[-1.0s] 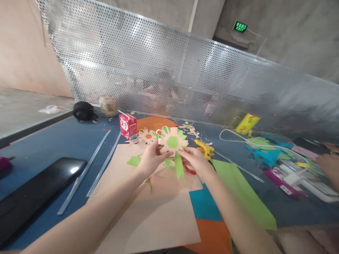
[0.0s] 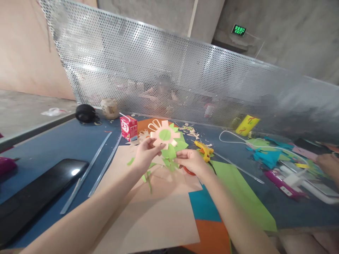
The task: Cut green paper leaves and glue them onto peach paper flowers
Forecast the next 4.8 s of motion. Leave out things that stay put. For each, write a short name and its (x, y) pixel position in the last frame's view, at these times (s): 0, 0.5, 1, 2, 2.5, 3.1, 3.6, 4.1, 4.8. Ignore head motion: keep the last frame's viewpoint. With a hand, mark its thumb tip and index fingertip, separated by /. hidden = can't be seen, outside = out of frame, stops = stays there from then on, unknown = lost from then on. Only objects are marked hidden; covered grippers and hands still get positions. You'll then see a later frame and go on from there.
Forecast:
peach paper flower with green center: (165, 135) (177, 145) (197, 132) (178, 143) (179, 142) (175, 143) (177, 144) (180, 141) (180, 139)
notched green paper leaf strip: (169, 164) (169, 164) (171, 167) (171, 162) (173, 162) (171, 164) (171, 164) (175, 160) (165, 150)
left hand: (167, 145)/(158, 142) (172, 153)/(169, 147) (168, 171)/(174, 160) (175, 152)/(169, 156) (174, 153)/(172, 150) (174, 152)/(171, 153) (174, 152)/(171, 154) (177, 158)/(172, 154) (164, 149)/(163, 145)
right hand: (172, 162)/(171, 157) (182, 148)/(184, 149) (198, 138)/(198, 138) (182, 147)/(183, 148) (183, 147)/(186, 150) (181, 149)/(181, 147) (178, 153)/(179, 149) (181, 148)/(183, 144) (182, 146)/(183, 144)

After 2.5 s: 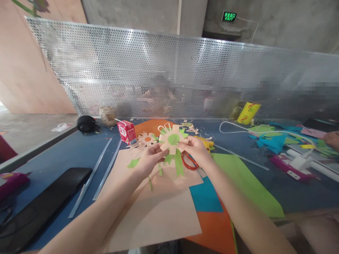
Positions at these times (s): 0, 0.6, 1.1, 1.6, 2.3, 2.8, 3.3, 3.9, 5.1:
peach paper flower with green center: (174, 139) (170, 141) (172, 141) (175, 138) (176, 136) (160, 156) stops
notched green paper leaf strip: (168, 159) (166, 161) (166, 161) (170, 157) (161, 149) (142, 143) (147, 143) (151, 139) (152, 145)
yellow hot glue gun: (207, 143) (207, 143) (207, 143) (207, 143) (207, 143) (200, 140) (205, 139) (197, 125) (180, 139)
left hand: (169, 151)/(168, 148) (169, 149)/(167, 151) (169, 149)/(167, 151) (173, 155)/(168, 152) (161, 148)/(160, 144) (142, 139)/(140, 137) (147, 139)/(145, 136) (149, 139)/(148, 138) (151, 142)/(151, 141)
right hand: (178, 144)/(181, 146) (176, 146)/(176, 144) (173, 149)/(175, 146) (177, 145)/(179, 141) (178, 143)/(179, 141) (193, 140)/(197, 141) (204, 142)/(207, 143) (189, 135)/(191, 131) (175, 147)/(179, 147)

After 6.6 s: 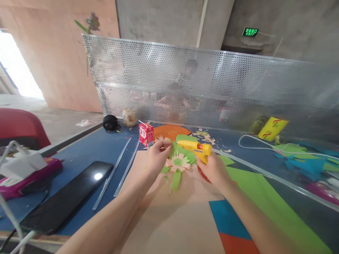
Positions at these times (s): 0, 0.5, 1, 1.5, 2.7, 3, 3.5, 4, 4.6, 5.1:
yellow hot glue gun: (197, 147) (198, 148) (198, 147) (201, 146) (201, 146) (202, 146) (200, 146) (202, 146) (228, 141) (221, 153)
right hand: (198, 157)/(199, 156) (200, 158)/(200, 159) (201, 159)/(201, 161) (198, 156)/(201, 157) (201, 157)/(199, 157) (202, 157)/(200, 158) (201, 158)/(199, 158) (200, 157)/(202, 158) (224, 142)/(225, 154) (219, 151)/(224, 156)

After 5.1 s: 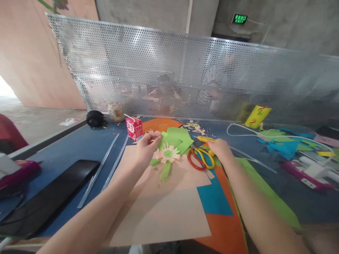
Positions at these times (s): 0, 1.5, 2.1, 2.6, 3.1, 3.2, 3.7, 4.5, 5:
peach paper flower with green center: (168, 154) (165, 154) (173, 139) (174, 144) (187, 133) (185, 133) (185, 134) stops
notched green paper leaf strip: (163, 138) (163, 144) (166, 144) (169, 146) (165, 149) (168, 150) (171, 150) (172, 153) (173, 154)
left hand: (163, 136)/(161, 137) (165, 138)/(164, 137) (165, 139)/(165, 135) (169, 142)/(167, 139) (169, 142)/(166, 139) (172, 144)/(169, 140) (172, 146)/(170, 141) (175, 146)/(172, 143) (176, 147)/(173, 144)
right hand: (207, 141)/(212, 145) (174, 151)/(178, 155) (185, 138)/(189, 141) (175, 151)/(176, 148) (187, 140)/(189, 136) (187, 140)/(189, 137) (187, 141)/(190, 141) (186, 143)/(188, 143) (186, 144)/(188, 142)

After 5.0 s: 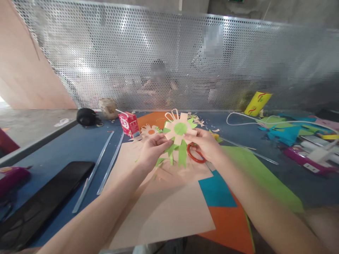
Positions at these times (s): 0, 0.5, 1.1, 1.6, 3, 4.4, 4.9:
peach paper flower with green center: (181, 128) (181, 128) (182, 129) (179, 132) (178, 132) (176, 134) (176, 134)
left hand: (174, 141)/(171, 138) (174, 141)/(171, 138) (175, 141)/(172, 137) (175, 141)/(173, 137) (173, 141)/(169, 137) (173, 140)/(170, 139) (174, 141)/(166, 143)
right hand: (185, 137)/(187, 135) (185, 137)/(187, 135) (184, 136)/(186, 136) (182, 138)/(183, 136) (182, 138)/(185, 138) (179, 141)/(182, 139) (179, 141)/(182, 140)

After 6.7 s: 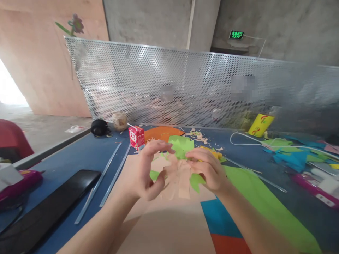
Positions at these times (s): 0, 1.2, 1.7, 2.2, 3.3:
left hand: (166, 173)/(165, 147) (170, 183)/(176, 155) (169, 183)/(175, 154) (169, 183)/(175, 154) (170, 183)/(178, 156)

